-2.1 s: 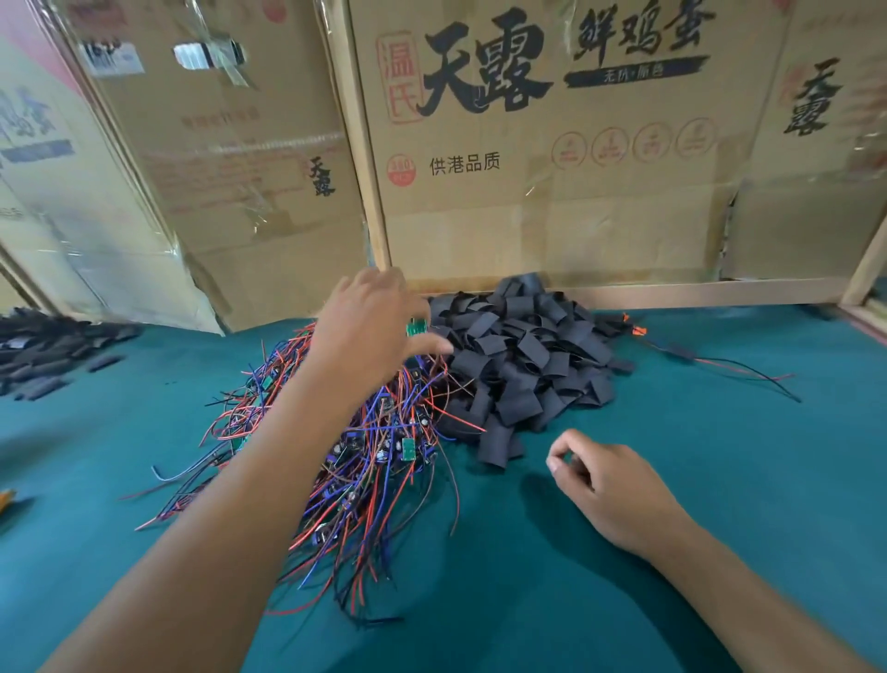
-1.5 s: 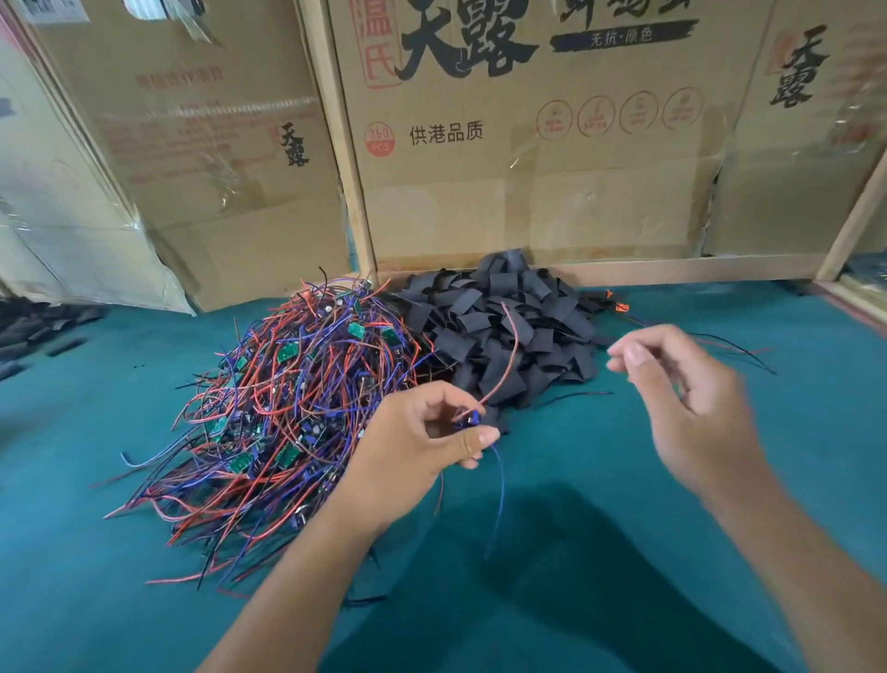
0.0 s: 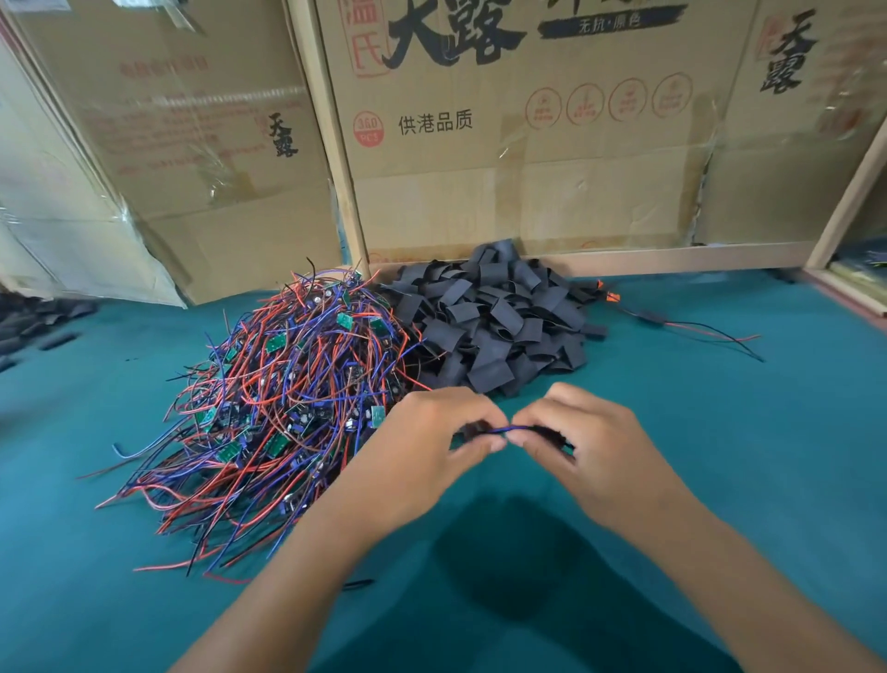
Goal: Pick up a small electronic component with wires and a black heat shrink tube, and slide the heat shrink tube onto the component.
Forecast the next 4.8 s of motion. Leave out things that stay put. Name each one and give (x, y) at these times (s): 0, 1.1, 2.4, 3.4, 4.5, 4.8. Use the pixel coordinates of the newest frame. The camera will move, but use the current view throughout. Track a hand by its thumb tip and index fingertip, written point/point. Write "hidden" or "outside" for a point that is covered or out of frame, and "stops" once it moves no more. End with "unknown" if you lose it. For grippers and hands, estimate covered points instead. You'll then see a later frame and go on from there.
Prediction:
small circuit board with wires: (475, 432) (479, 489) (473, 509) (468, 455) (473, 442) (467, 452)
black heat shrink tube: hidden hidden (529, 460) (548, 441) (573, 410) (597, 392)
left hand: (503, 438)/(504, 432) (500, 512)/(486, 491) (493, 517)/(468, 495) (485, 433)/(494, 451) (498, 434)/(506, 393) (489, 445)/(504, 431)
right hand: (512, 428)/(513, 434) (510, 427)/(516, 436) (509, 481)/(521, 493) (515, 448)/(505, 429) (534, 400)/(524, 412) (560, 386)/(546, 398)

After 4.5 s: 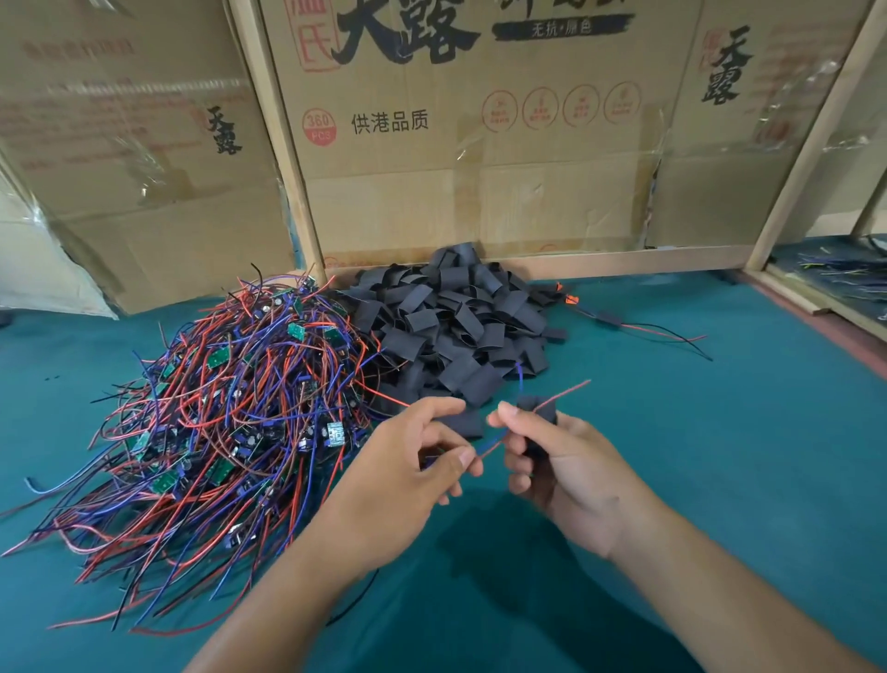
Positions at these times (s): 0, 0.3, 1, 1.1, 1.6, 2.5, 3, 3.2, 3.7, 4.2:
small circuit board with wires: (435, 458) (429, 469) (453, 437) (448, 436) (444, 427) (446, 434) (444, 463) (407, 506) (412, 465) (452, 455)
black heat shrink tube: (536, 420) (559, 401) (541, 405) (538, 403) (542, 403) (526, 416) (521, 447) (528, 441) (524, 427) (505, 439)
left hand: (461, 447)/(468, 405) (452, 460)/(467, 444) (491, 421)/(492, 460) (489, 422)/(493, 453) (481, 414)/(484, 439) (489, 419)/(492, 442) (476, 450)/(477, 427) (433, 530)/(429, 498) (447, 468)/(439, 471) (461, 469)/(456, 455)
right hand: (496, 412)/(486, 424) (522, 396)/(508, 409) (508, 409)/(495, 418) (507, 410)/(491, 416) (535, 395)/(530, 389) (523, 401)/(513, 394) (499, 441)/(497, 438) (505, 434)/(503, 430) (505, 412)/(517, 406) (476, 438)/(490, 441)

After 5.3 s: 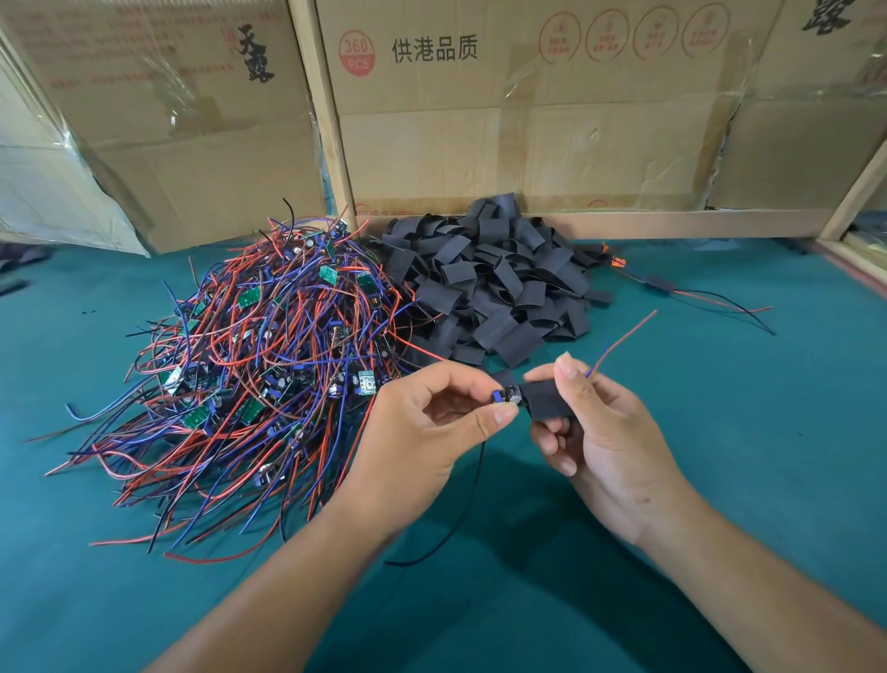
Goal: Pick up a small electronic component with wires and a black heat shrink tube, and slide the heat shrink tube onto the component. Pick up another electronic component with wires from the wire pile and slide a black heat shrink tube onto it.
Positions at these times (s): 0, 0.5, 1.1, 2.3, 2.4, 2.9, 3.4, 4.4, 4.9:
small circuit board with wires: (509, 395) (518, 400) (522, 408) (523, 408) (526, 408) (532, 418) (560, 380) (644, 281) (644, 281)
black heat shrink tube: (547, 400) (556, 399) (556, 406) (538, 404) (542, 400) (541, 415) (563, 380) (644, 281) (644, 281)
left hand: (510, 414)/(498, 403) (516, 422)/(505, 410) (523, 429)/(510, 415) (519, 416)/(508, 414) (518, 420)/(511, 411) (521, 430)/(506, 418) (519, 423)/(520, 407) (498, 423)/(500, 414) (471, 404)/(455, 411)
right hand: (550, 356)/(527, 383) (581, 366)/(535, 387) (568, 373)/(542, 397) (536, 384)/(515, 401) (527, 380)/(516, 398) (517, 404)/(509, 421) (556, 367)/(557, 382) (404, 306)/(408, 327) (318, 277)/(337, 260)

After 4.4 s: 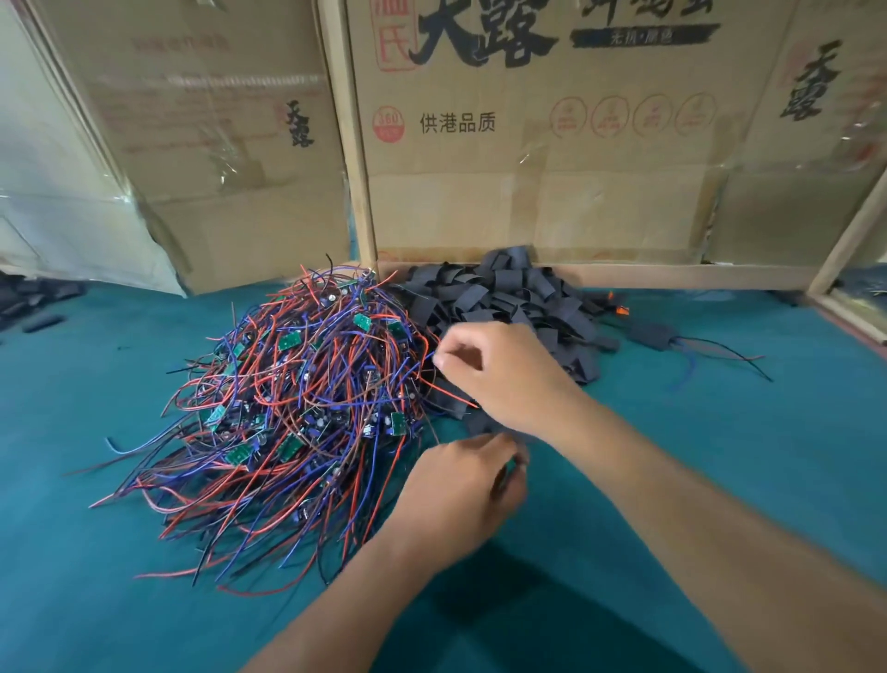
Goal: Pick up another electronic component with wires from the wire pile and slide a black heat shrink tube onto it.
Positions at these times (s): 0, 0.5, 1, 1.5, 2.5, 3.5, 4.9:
small circuit board with wires: (362, 322) (360, 320) (450, 223) (549, 400) (512, 436) (495, 432) (517, 448)
black heat shrink tube: hidden hidden hidden hidden (532, 388) (641, 400) (579, 462)
left hand: (522, 465)/(523, 457) (496, 447)/(484, 454) (483, 432)/(483, 442) (517, 437)/(517, 405) (519, 451)/(518, 431) (516, 433)/(501, 439) (547, 453)/(527, 476)
right hand: (437, 355)/(440, 374) (352, 324)/(369, 308) (436, 225)/(445, 243) (543, 390)/(548, 414) (527, 397)/(521, 364) (632, 384)/(636, 377) (556, 427)/(537, 446)

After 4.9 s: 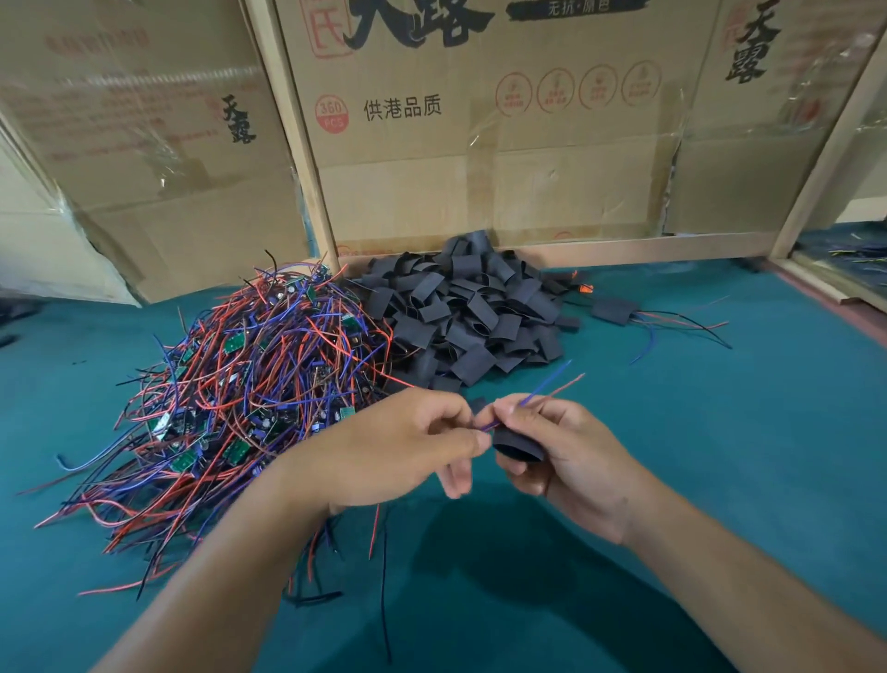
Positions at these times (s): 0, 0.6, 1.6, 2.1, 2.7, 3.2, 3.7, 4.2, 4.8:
small circuit board with wires: (455, 433) (415, 413) (428, 430) (426, 429) (427, 429) (445, 427) (473, 431) (497, 433) (506, 433)
black heat shrink tube: (518, 441) (579, 372) (595, 372) (587, 381) (569, 388) (532, 415) (535, 415) (527, 419) (538, 422)
left hand: (486, 435)/(469, 460) (440, 398)/(431, 434) (468, 420)/(449, 459) (465, 420)/(448, 461) (470, 419)/(456, 461) (476, 410)/(478, 446) (497, 449)/(491, 438) (486, 440)/(505, 425) (492, 431)/(498, 440)
right hand: (495, 408)/(477, 429) (552, 378)/(539, 343) (618, 319)/(585, 365) (614, 326)/(577, 371) (572, 339)/(553, 377) (506, 392)/(505, 409) (507, 394)/(511, 409) (512, 389)/(503, 416) (535, 378)/(510, 417)

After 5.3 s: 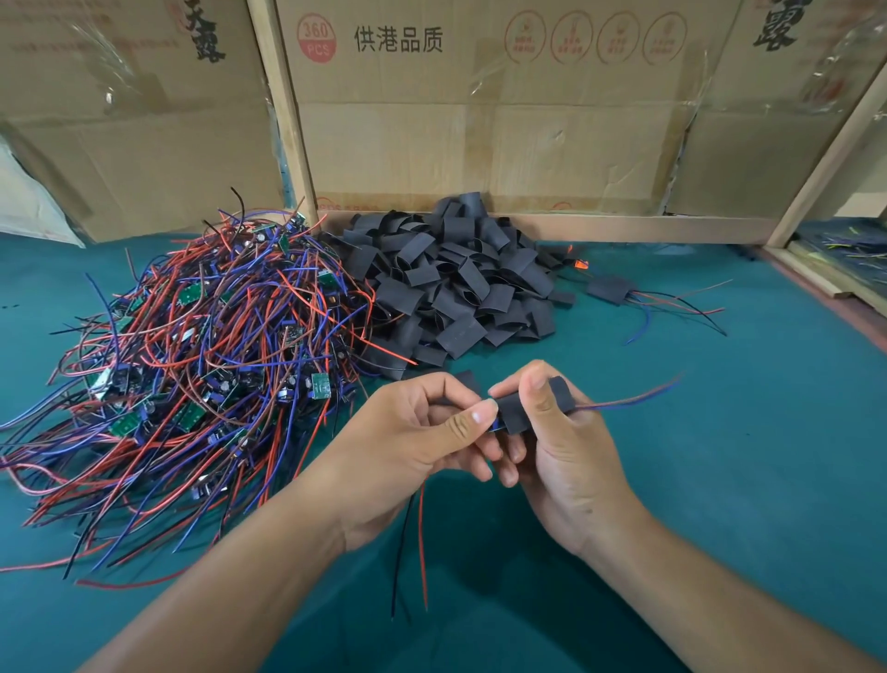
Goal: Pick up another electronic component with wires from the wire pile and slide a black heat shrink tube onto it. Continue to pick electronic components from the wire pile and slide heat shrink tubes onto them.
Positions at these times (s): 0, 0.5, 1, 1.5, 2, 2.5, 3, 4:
small circuit board with wires: (499, 415) (489, 400) (500, 406) (513, 376) (517, 384) (509, 387) (516, 365) (601, 275)
black heat shrink tube: (534, 405) (518, 389) (524, 395) (519, 374) (523, 382) (514, 386) (520, 364) (601, 275)
left hand: (495, 411)/(487, 422) (474, 401)/(477, 404) (499, 415)/(484, 418) (491, 402)/(467, 419) (496, 412)/(491, 424) (488, 402)/(465, 430) (495, 412)/(481, 427) (469, 409)/(456, 436)
right hand: (531, 369)/(496, 405) (505, 383)/(480, 380) (504, 365)/(477, 404) (556, 333)/(483, 344) (569, 331)/(493, 351) (551, 334)/(485, 354) (508, 359)/(502, 374) (443, 264)/(432, 274)

